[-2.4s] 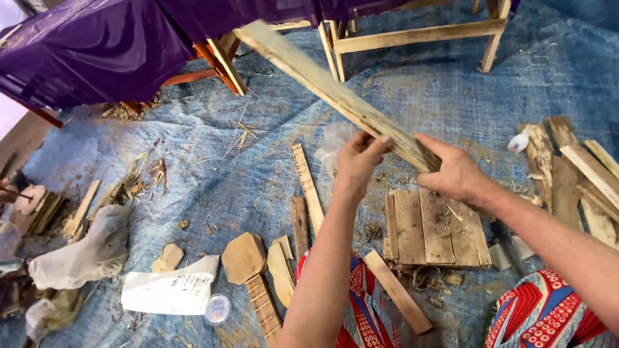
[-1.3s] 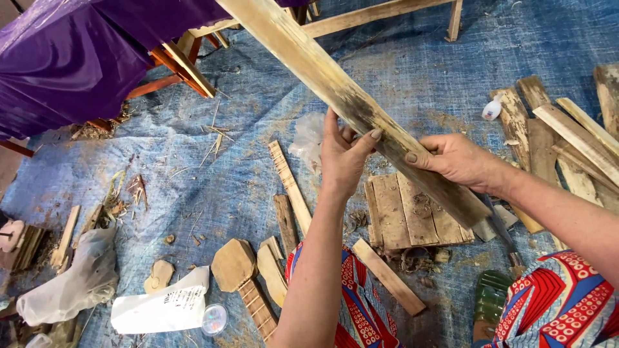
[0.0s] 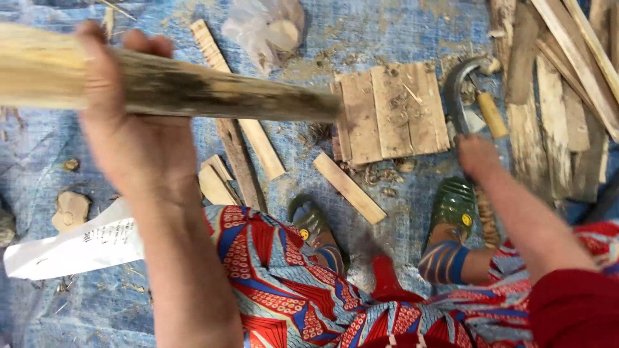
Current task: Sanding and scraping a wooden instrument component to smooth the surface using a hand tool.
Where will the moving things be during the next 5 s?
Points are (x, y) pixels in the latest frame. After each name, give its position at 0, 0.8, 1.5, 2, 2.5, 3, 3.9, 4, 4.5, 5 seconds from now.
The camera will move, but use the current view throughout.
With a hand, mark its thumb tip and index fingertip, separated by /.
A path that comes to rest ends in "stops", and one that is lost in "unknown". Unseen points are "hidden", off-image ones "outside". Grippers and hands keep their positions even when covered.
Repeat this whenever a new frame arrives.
long weathered wooden slat: (164, 85) (231, 8) (288, 86) (279, 93) (284, 103) (286, 104) (281, 106) (289, 100) (274, 102) (270, 103)
reddish-brown sandpaper piece with grey backing: hidden (440, 138) (379, 97) (356, 92) (382, 95) (393, 89) (279, 106) (354, 88) (336, 88) (362, 92)
left hand: (100, 56)/(90, 32) (285, 11)/outside (163, 33)/(183, 20) (176, 50)/(203, 52) (166, 68)/(198, 68) (169, 72)/(203, 72) (181, 83)/(219, 71) (184, 76)/(218, 61) (75, 85)/(71, 40) (74, 93)/(55, 40)
right hand: (464, 145)/(462, 144) (449, 144)/(452, 143) (365, 102)/(367, 96) (351, 97)/(343, 102) (374, 110)/(368, 112) (382, 108)/(376, 105) (300, 130)/(283, 111) (347, 107)/(344, 89) (337, 98)/(331, 101) (369, 105)/(354, 84)

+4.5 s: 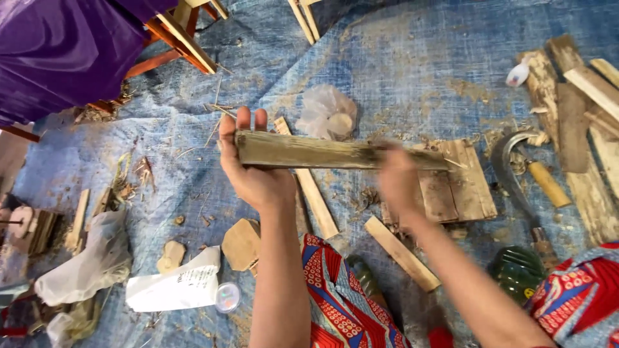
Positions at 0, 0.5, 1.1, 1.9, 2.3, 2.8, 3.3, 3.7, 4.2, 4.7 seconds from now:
long weathered wooden slat: (334, 155) (331, 155) (342, 151) (323, 148) (335, 152) (329, 156) (334, 154) (323, 148) (317, 148) (313, 155)
reddish-brown sandpaper piece with grey backing: (385, 150) (406, 152) (305, 142) (343, 145) (384, 154) (433, 157) (396, 153) (336, 146) (430, 155) (427, 160)
left hand: (219, 141)/(224, 117) (217, 146)/(216, 118) (224, 140)/(222, 105) (211, 137)/(214, 105) (224, 139)/(234, 109) (215, 143)/(222, 118) (214, 143)/(223, 114) (211, 141)/(222, 106) (209, 140)/(225, 97) (197, 143)/(218, 110)
right hand: (386, 158)/(381, 161) (414, 163)/(400, 146) (313, 152)/(291, 141) (342, 171)/(325, 158) (386, 173)/(380, 147) (427, 156)/(422, 151) (399, 160)/(384, 142) (342, 170)/(331, 145) (436, 164)/(431, 149) (431, 176)/(429, 155)

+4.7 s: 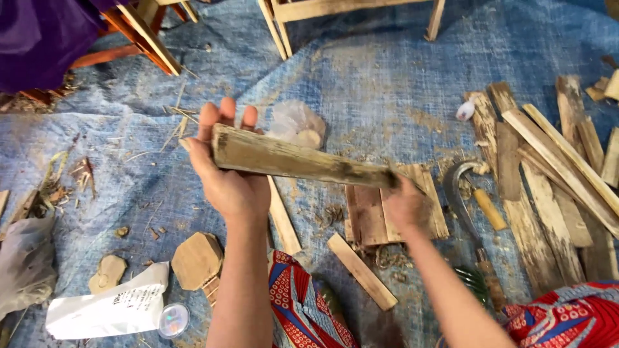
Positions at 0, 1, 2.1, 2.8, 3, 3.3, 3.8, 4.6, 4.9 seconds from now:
long weathered wooden slat: (305, 163) (297, 170) (315, 180) (323, 182) (307, 178) (317, 182) (314, 178) stops
reddish-brown sandpaper piece with grey backing: (395, 179) (376, 174) (344, 178) (302, 170) (383, 178) (348, 177) (369, 179) (327, 167) (415, 183)
left hand: (184, 140)/(211, 108) (190, 152)/(224, 128) (180, 142)/(231, 146) (209, 139)/(239, 98) (210, 135)/(239, 89) (220, 135)/(250, 88) (205, 135)/(234, 88) (204, 139)/(232, 87) (208, 136)/(242, 86)
right hand: (397, 193)/(396, 174) (380, 177)/(374, 161) (347, 195)/(342, 175) (312, 196)/(291, 168) (387, 186)/(379, 167) (344, 187)/(337, 165) (373, 193)/(369, 168) (319, 173)/(319, 155) (417, 188)/(413, 173)

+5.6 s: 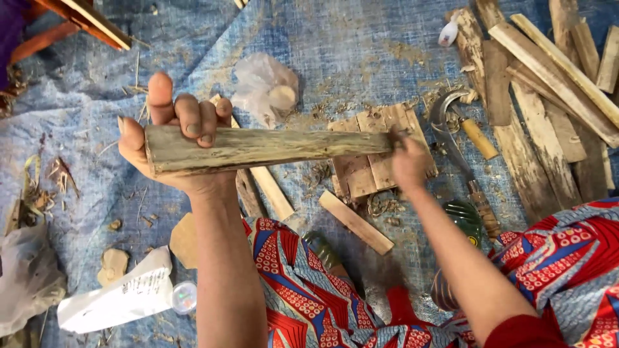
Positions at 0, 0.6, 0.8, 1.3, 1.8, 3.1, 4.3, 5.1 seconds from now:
long weathered wooden slat: (273, 148) (270, 138) (281, 141) (269, 129) (270, 134) (279, 130) (275, 126) (273, 116)
reddish-brown sandpaper piece with grey backing: (399, 138) (386, 129) (412, 130) (391, 139) (296, 123) (369, 119) (299, 121) (334, 115)
left hand: (123, 125)/(159, 80) (123, 127)/(160, 101) (85, 163)/(129, 120) (147, 114)/(157, 105) (142, 122)/(155, 118) (176, 145)/(208, 121) (154, 121)/(171, 110) (130, 131)/(175, 87)
right hand: (400, 147)/(395, 133) (381, 138)/(386, 155) (411, 141)/(412, 130) (392, 137)/(390, 130) (292, 139)/(282, 125) (363, 131)/(357, 103) (303, 141)/(290, 120) (335, 133)/(321, 121)

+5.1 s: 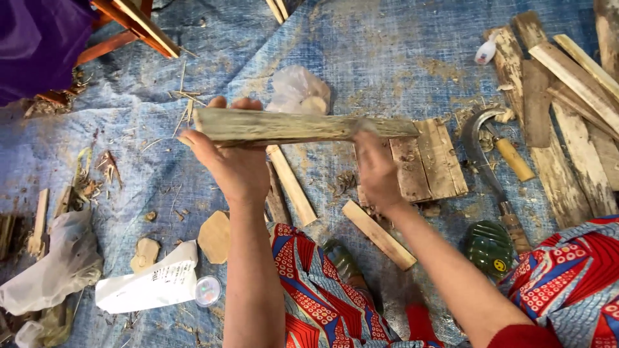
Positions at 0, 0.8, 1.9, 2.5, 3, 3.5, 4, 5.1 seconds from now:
long weathered wooden slat: (305, 129) (309, 137) (325, 135) (317, 138) (311, 139) (307, 140) (294, 134) (307, 138)
reddish-brown sandpaper piece with grey backing: (362, 130) (432, 114) (448, 119) (386, 124) (342, 137) (430, 132) (446, 144) (396, 124)
left hand: (177, 136)/(218, 98) (197, 124)/(214, 134) (212, 123)/(225, 112) (189, 139)/(205, 132) (186, 133)/(202, 126) (182, 134)/(199, 129) (173, 135)/(187, 110) (193, 140)/(213, 130)
right hand: (361, 147)/(349, 134) (432, 119)/(437, 119) (444, 122)/(453, 112) (385, 135)/(381, 117) (335, 153)/(328, 141) (433, 134)/(434, 128) (458, 145)/(459, 140) (395, 122)/(386, 117)

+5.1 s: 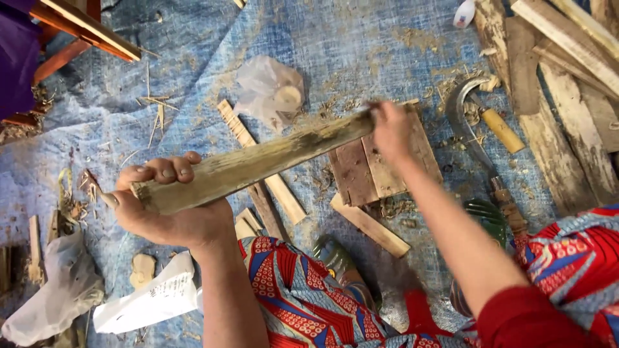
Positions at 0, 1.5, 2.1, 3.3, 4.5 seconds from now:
long weathered wooden slat: (261, 161) (258, 160) (249, 164) (237, 173) (244, 170)
reddish-brown sandpaper piece with grey backing: (375, 109) (384, 106) (384, 108) (364, 120) (295, 151)
left hand: (118, 194)/(143, 176) (112, 196)/(142, 180) (104, 197)/(131, 184) (117, 196)/(134, 185) (105, 199)/(134, 181)
right hand: (373, 108)/(363, 103) (388, 115)/(378, 109) (388, 125)/(372, 109) (362, 135)/(353, 119) (302, 159)/(277, 157)

